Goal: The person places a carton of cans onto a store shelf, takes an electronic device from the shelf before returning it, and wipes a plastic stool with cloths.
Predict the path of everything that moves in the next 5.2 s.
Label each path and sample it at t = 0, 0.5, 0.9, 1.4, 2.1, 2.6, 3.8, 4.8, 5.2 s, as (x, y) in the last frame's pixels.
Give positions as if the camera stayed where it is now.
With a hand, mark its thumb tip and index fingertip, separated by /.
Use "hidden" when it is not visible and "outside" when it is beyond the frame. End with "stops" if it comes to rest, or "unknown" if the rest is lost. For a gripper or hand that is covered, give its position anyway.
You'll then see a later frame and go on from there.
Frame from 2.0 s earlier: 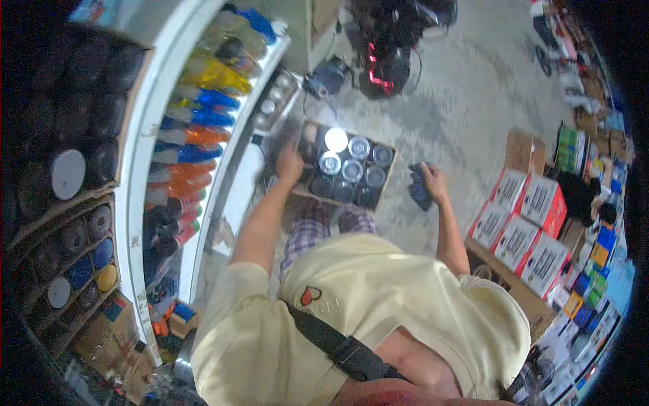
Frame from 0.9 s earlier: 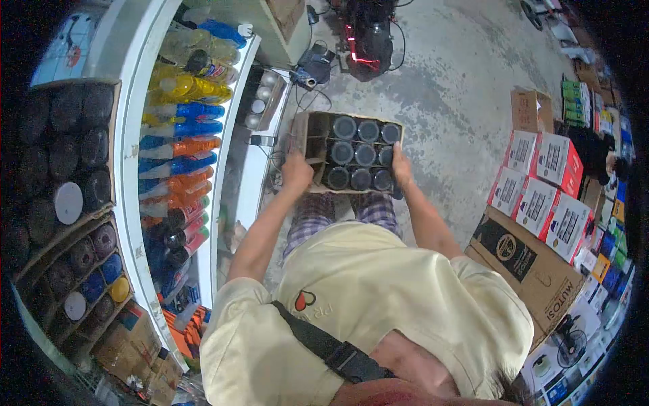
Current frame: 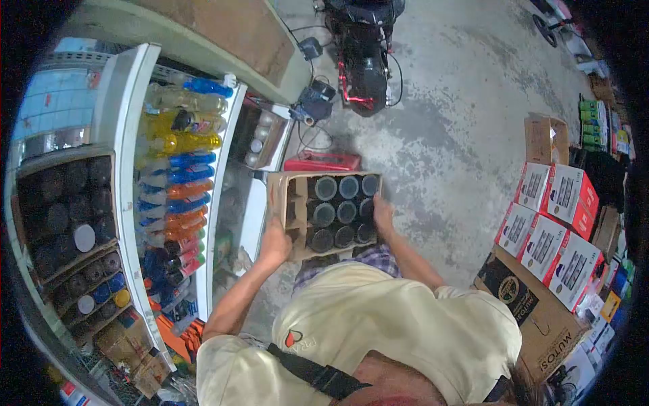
cardboard carton of dark spray cans: (327, 213) (318, 213) (318, 206) (321, 203) (298, 162) (134, 63) (110, 60) (99, 65) (93, 63)
blue cloth: hidden hidden (371, 227) (374, 224) (376, 228) (237, 173) (167, 120) (153, 115) (150, 107)
left hand: (284, 237)/(279, 221) (283, 237)/(272, 217) (278, 232)/(260, 215) (257, 203)/(259, 203) (193, 182)/(212, 179) unknown
right hand: (377, 196)/(375, 198) (367, 202)/(366, 204) (361, 199)/(358, 198) (366, 202)/(363, 203) (370, 186)/(363, 179) (208, 88)/(201, 104) (144, 65)/(150, 71) (98, 110)/(135, 85) (98, 101)/(133, 76)

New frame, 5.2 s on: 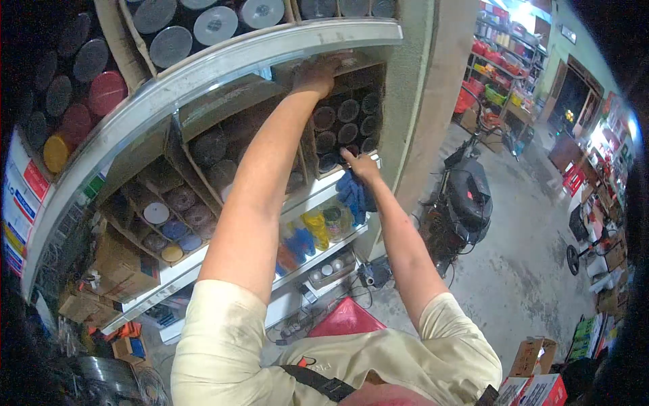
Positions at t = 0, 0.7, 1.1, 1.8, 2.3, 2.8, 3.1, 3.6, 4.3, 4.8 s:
blue cloth: (355, 195) (394, 310) (407, 360) (335, 376) (295, 396) (307, 390) (333, 391) (372, 389) (391, 362) (334, 385)
left hand: (327, 75)/(339, 63) (369, 142)/(367, 109) (405, 344)/(402, 331) (327, 364)/(324, 363) (300, 394)/(300, 384) (307, 400)/(307, 393) (306, 402)/(308, 393) (315, 393)/(314, 384) (312, 387)/(311, 388) outside/(275, 402)
right hand: (342, 152)/(358, 163) (415, 367)/(417, 365) (422, 347)/(414, 348) (349, 368)/(350, 367) (308, 398)/(302, 398) (310, 390)/(304, 390) (342, 387)/(336, 387) (381, 383)/(373, 384) (388, 356)/(390, 362) (334, 388)/(341, 374)

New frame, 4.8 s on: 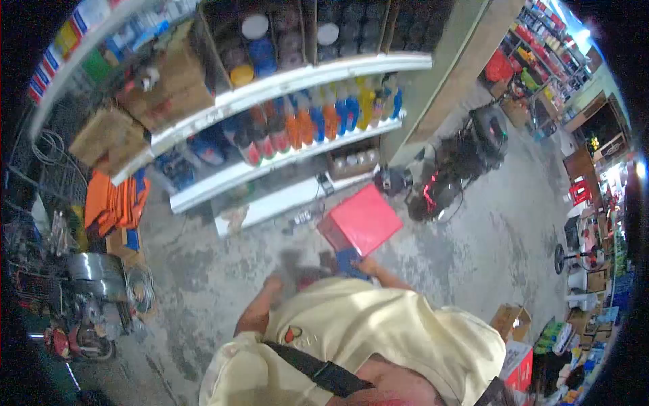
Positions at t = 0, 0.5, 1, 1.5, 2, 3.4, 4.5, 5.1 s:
blue cloth: (350, 264) (364, 266) (343, 263) (343, 241) (273, 186) (262, 166) (282, 190) (251, 213)
silver electronic controller with wires: (142, 71) (142, 71) (142, 71) (142, 71) (142, 71) (135, 64) (140, 105) (225, 166)
left hand: (279, 289)/(279, 284) (270, 300)/(271, 302) (271, 309)/(273, 310) (266, 304)/(269, 305) (270, 181)/(279, 178) (103, 70)/(109, 70) (90, 124)/(101, 109) (181, 164)/(195, 156)
right hand: (350, 266)/(357, 254) (366, 259)/(370, 260) (344, 263)/(350, 261) (346, 232)/(347, 235) (274, 183)/(279, 185) (279, 163)/(261, 155) (282, 173)/(271, 167) (252, 190)/(247, 182)

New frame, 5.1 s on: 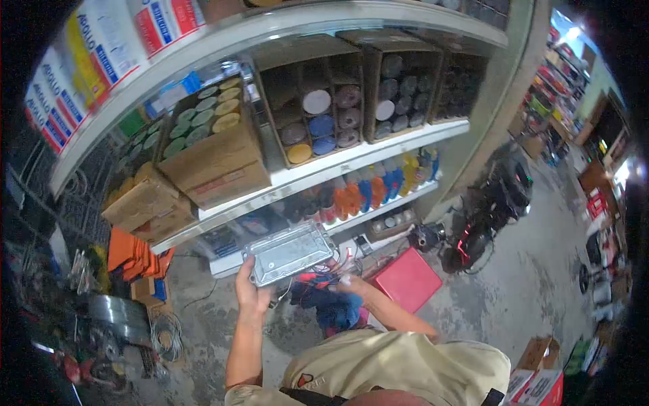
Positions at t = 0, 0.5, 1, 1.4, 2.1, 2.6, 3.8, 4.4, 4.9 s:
blue cloth: (330, 307) (414, 242) (453, 89) (425, 50) (459, 88) (443, 222) (370, 345) outside (369, 393)
silver electronic controller with wires: (290, 254) (387, 173) (411, 42) (379, 33) (392, 35) (396, 37) hidden hidden hidden
left hand: (250, 258)/(262, 247) (352, 171)/(358, 166) (379, 28)/(382, 30) outside/(382, 2) (363, 7)/(365, 4) (379, 18)/(361, 4) (344, 342)/(355, 346) (372, 400)/(374, 398) (286, 400)/(289, 398)
right hand: (330, 286)/(321, 275) (426, 208)/(408, 200) (458, 57)/(444, 63) (435, 26)/(422, 25) (474, 72)/(461, 66) (455, 215)/(441, 206) (376, 337)/(372, 333) outside (371, 389)/(374, 385)

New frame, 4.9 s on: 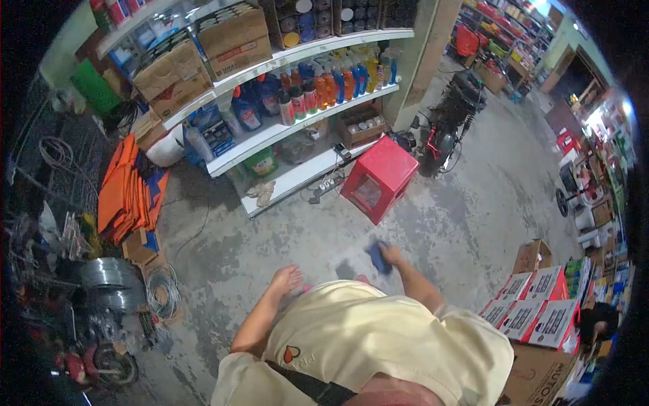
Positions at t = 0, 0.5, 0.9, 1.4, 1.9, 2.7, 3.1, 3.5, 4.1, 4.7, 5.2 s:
blue cloth: (378, 257) (320, 229) (362, 219) hidden hidden (319, 275) (312, 250) (284, 230) (288, 178) stops
left hand: (296, 266)/(299, 267) (264, 272)/(268, 273) (283, 241)/(278, 238) (257, 234)/(257, 238) (218, 228)/(221, 225) (226, 232)/(224, 231) (254, 235)/(252, 232) (270, 204)/(267, 202) (267, 190)/(261, 185) (265, 227)/(255, 222) (269, 249)/(267, 252)
right hand: (379, 247)/(380, 249) (320, 211)/(319, 216) (364, 205)/(363, 195) (348, 236)/(347, 238) (281, 199)/(283, 201) (313, 247)/(312, 247) (309, 225)/(308, 227) (289, 208)/(287, 210) (294, 175)/(298, 166) (387, 150)/(392, 148) (384, 151)/(390, 148)

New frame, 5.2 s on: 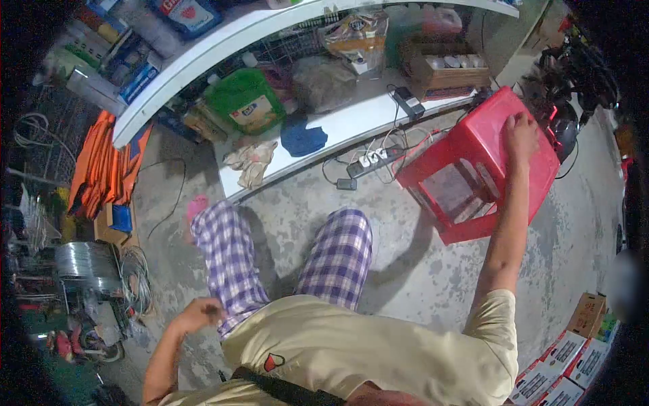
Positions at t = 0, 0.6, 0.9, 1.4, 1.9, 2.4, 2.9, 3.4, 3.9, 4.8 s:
blue cloth: (302, 137) (302, 137) (302, 137) (310, 139) (376, 114) (332, 126) (292, 143) (264, 150) (224, 140) (233, 160)
dirty beige rag: (250, 160) (250, 160) (250, 160) (250, 160) (250, 160) (250, 160) (245, 159) (230, 164) (213, 167) (262, 172)
left hand: (223, 311)/(219, 312) (232, 231)/(245, 231) (238, 205)/(238, 200) (308, 136)/(296, 123) (375, 118)/(376, 106) (329, 129)/(327, 117) (285, 143)/(266, 139) (265, 153)/(252, 149) (232, 153)/(227, 145) (243, 162)/(226, 159)
right hand: (512, 117)/(522, 115) (511, 117)/(520, 114) (514, 119)/(521, 117) (512, 119)/(518, 115) (512, 119)/(516, 116) (513, 118)/(517, 114) (528, 131)/(529, 122) (522, 124)/(525, 119) (523, 124)/(527, 120) (511, 118)/(515, 115)

